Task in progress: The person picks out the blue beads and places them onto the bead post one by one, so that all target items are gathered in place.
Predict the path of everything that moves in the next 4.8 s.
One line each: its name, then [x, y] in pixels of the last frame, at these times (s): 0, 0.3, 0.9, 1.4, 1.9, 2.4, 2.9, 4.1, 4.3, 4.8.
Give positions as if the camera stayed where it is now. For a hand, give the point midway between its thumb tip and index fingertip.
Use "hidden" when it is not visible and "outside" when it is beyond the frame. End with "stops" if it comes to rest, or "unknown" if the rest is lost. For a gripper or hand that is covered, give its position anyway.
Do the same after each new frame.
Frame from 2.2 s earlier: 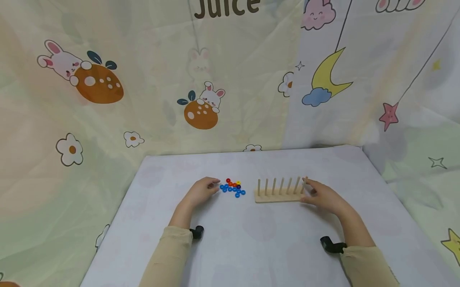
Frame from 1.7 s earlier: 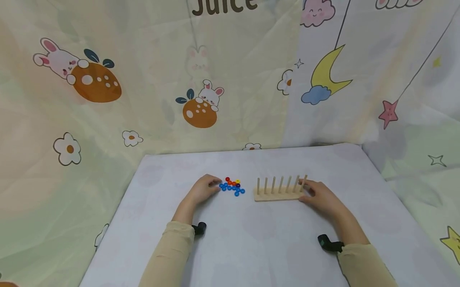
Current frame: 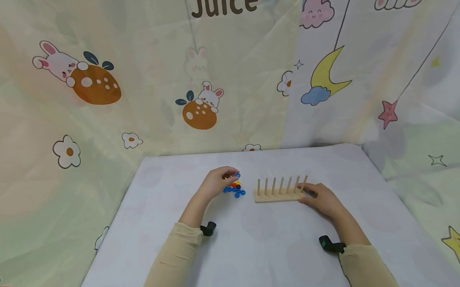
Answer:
blue bead: [237, 175] [246, 174] [257, 177] [259, 179] [259, 182] [258, 188] [258, 191] stops
left hand: [240, 177] [249, 177] [260, 179] [262, 181] [261, 185] [260, 190] [260, 194] [249, 186] [235, 182] [224, 185]

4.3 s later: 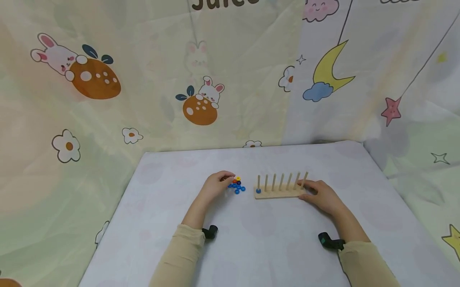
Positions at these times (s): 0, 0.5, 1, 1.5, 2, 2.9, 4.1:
blue bead: [225, 186] [225, 186] [225, 186] [225, 185] [225, 184] [228, 182] [251, 172]
left hand: [236, 178] [224, 182] [225, 185] [226, 186] [226, 186] [228, 181] [253, 173]

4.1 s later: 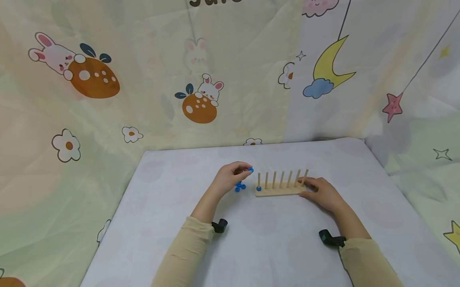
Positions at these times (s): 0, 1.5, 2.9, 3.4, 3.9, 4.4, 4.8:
blue bead: [251, 170] [259, 178] [259, 187] stops
left hand: [253, 171] [262, 179] [260, 189] [252, 186] [230, 175] [226, 178] [228, 179]

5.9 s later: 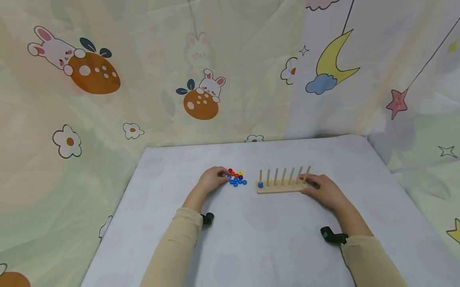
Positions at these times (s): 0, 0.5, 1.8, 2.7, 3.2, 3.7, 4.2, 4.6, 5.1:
blue bead: [229, 177] [227, 175] [242, 167] [260, 168] [260, 169] [260, 172] [260, 177] [260, 181] [260, 182]
left hand: [231, 177] [229, 176] [245, 168] [263, 170] [264, 171] [263, 174] [263, 178] [263, 182] [262, 183]

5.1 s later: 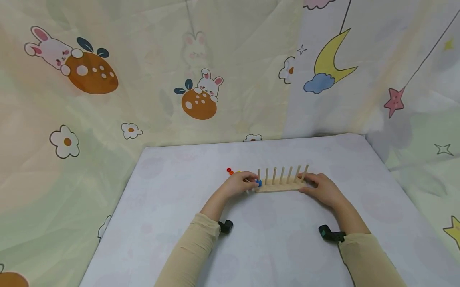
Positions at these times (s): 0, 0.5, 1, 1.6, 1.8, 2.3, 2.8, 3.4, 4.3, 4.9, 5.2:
blue bead: [231, 181] [231, 181] [231, 181] [231, 181] [231, 181] [230, 180] [231, 179] [230, 176] [246, 167] [255, 167] [259, 169]
left hand: [260, 182] [248, 175] [233, 175] [232, 179] [232, 181] [232, 181] [232, 180] [233, 177] [250, 168] [259, 168] [262, 169]

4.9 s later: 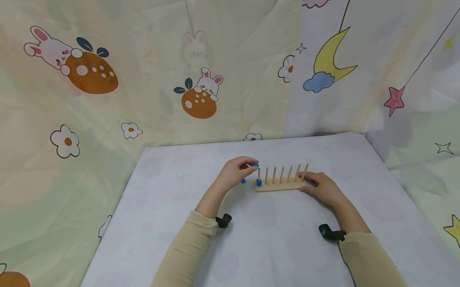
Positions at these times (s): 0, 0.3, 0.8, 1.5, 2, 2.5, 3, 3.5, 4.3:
blue bead: [256, 165] [259, 167] [259, 167] [260, 172] [259, 177] stops
left hand: [260, 166] [262, 167] [263, 168] [263, 173] [262, 177] [261, 180] [255, 178] [236, 178] [235, 183]

